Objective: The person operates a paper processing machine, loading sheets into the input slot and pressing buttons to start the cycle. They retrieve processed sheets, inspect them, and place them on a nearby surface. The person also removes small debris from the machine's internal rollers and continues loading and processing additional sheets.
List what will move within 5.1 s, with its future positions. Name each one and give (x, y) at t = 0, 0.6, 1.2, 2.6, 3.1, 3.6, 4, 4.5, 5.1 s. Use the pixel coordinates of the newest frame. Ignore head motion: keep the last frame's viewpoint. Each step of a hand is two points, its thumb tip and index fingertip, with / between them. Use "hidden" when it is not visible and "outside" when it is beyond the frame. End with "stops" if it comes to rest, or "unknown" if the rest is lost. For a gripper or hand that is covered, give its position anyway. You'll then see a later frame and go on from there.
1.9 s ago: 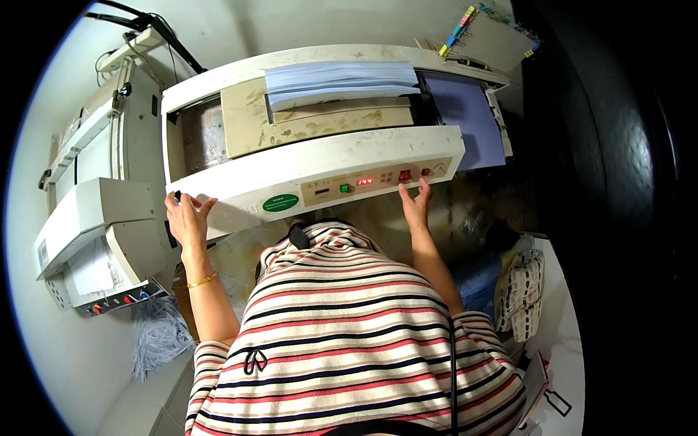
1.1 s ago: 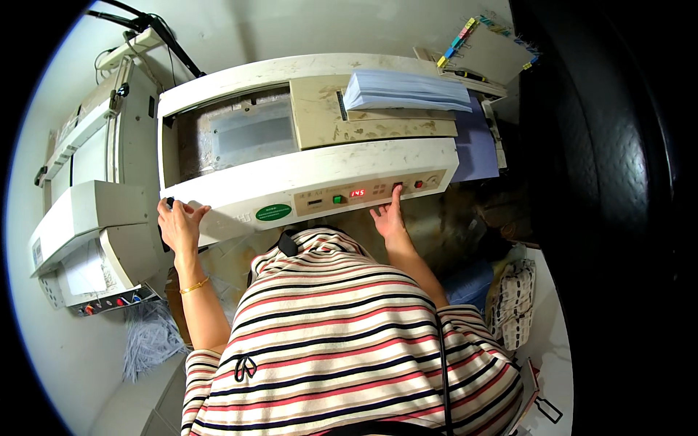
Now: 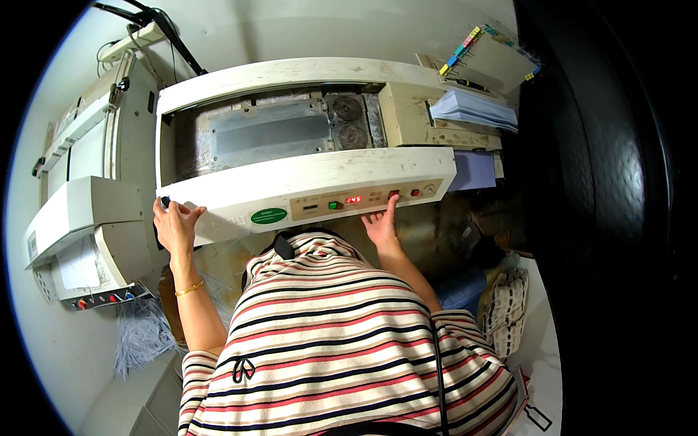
thick paper booklet with lavender cover: (474, 111) (474, 111) (474, 111) (474, 111) (474, 111) (474, 111) (474, 111) (453, 115) (455, 117)
left hand: (200, 209)/(181, 214) (189, 218)/(172, 222) (188, 218)/(171, 220) (248, 197)/(238, 198) (307, 200)/(293, 184) (309, 203)/(300, 184) (361, 177)/(356, 150) (442, 131)/(436, 103) (461, 125)/(446, 112)

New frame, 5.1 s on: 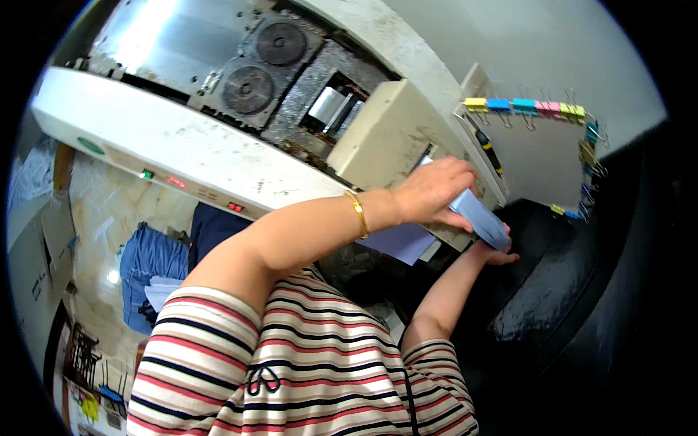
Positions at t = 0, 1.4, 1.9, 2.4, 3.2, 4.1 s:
left hand: (471, 227)/(472, 193) (477, 207)/(474, 199) stops
right hand: (517, 258)/(512, 229) (515, 235)/(509, 235) (518, 246)/(513, 236) stops

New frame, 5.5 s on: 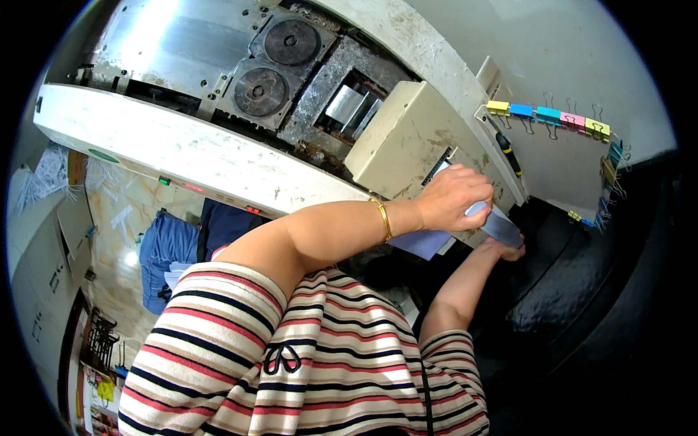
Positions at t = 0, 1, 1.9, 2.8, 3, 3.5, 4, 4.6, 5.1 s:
thick paper booklet with lavender cover: (490, 219) (473, 203) (465, 187) (457, 284) (450, 288) (461, 288) (496, 204) (581, 267) (550, 288)
left hand: (484, 212)/(481, 206) (486, 222)/(490, 186) (247, 163)/(245, 139) (446, 204)/(441, 218) (435, 203)/(437, 209) (227, 93)/(255, 100) (108, 129)/(153, 78) (124, 169)/(144, 134) (129, 227)/(141, 201)
right hand: (526, 244)/(520, 235) (476, 222)/(491, 191) (495, 216)/(500, 189) (485, 333)/(500, 314) (481, 342)/(499, 322) (512, 346)/(536, 316) (640, 277)/(598, 164) (604, 326)/(627, 230) (556, 333)/(588, 273)

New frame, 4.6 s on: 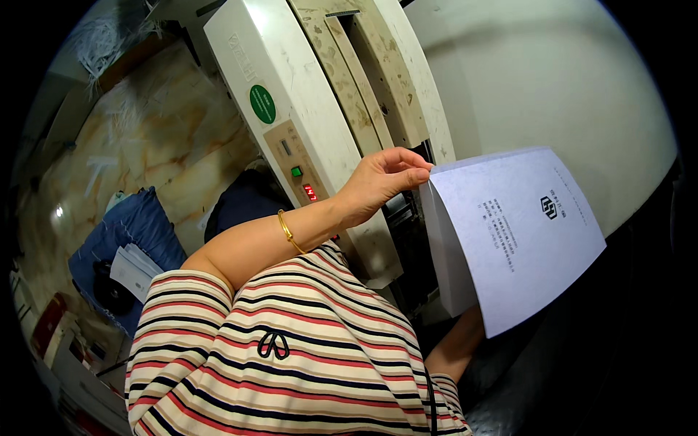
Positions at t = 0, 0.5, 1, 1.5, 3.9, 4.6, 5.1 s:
thick paper booklet with lavender cover: (513, 234) (507, 248) (501, 263) (484, 174) (357, 76) stops
left hand: (424, 172)/(428, 169) (438, 193)/(440, 190) (437, 219)/(437, 213) (265, 91)/(269, 97) (345, 52)/(357, 51) (395, 212)/(404, 210) (313, 187)/(320, 186)
right hand: (525, 279)/(527, 261) (505, 309)/(513, 292) (488, 301)/(493, 284) (503, 178)/(494, 169) (347, 126)/(377, 109) (403, 231)/(416, 220) (341, 188)/(354, 183)

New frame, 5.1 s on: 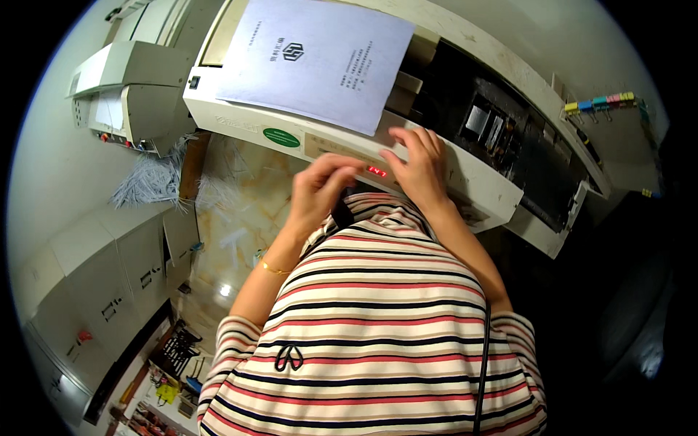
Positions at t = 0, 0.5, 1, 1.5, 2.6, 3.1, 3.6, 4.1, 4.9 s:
left hand: (353, 171)/(359, 165) (326, 154)/(331, 150) (327, 155)/(330, 147) (340, 154)/(342, 156) (343, 102)/(345, 95) (343, 100)/(345, 95) (339, 96)/(343, 95) (433, 148)/(429, 141) (437, 153)/(435, 160)
right hand: (390, 148)/(397, 136) (376, 144)/(385, 145) (373, 131)/(381, 138) (425, 143)/(424, 156) (363, 158)/(367, 156) (351, 152)/(361, 153) (439, 146)/(433, 161) (542, 175)/(541, 177) (516, 150)/(516, 151)

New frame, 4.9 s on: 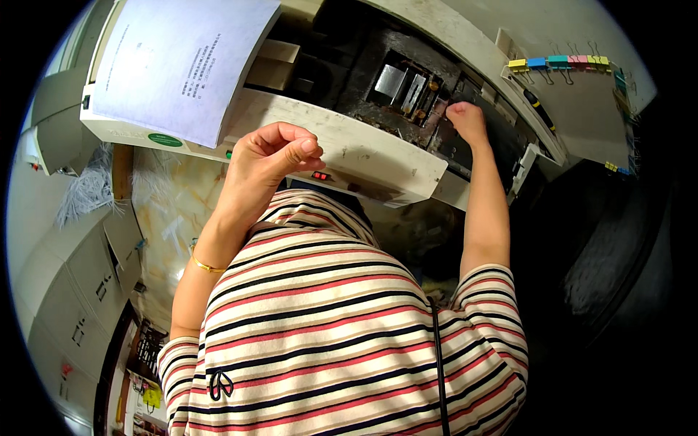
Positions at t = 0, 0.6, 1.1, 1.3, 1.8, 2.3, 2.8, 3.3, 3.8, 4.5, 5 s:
left hand: (308, 138)/(311, 145) (315, 150)/(315, 149) (313, 151)/(314, 150) (311, 151)/(315, 149) (313, 151)/(318, 157) (316, 154)/(325, 151) (310, 151)/(310, 167) (299, 132)/(316, 149) (294, 152)/(295, 163) (288, 99)/(307, 111) (387, 79)/(405, 76)
right hand: (448, 110)/(449, 111) (447, 118)/(449, 117) (444, 120)/(448, 119) (467, 108)/(464, 108) (418, 75)/(422, 73) (413, 67)/(411, 65) (402, 72)/(405, 70) (408, 66)/(414, 68) (411, 69)/(419, 68) (411, 69)/(410, 62) (392, 98)/(391, 82)

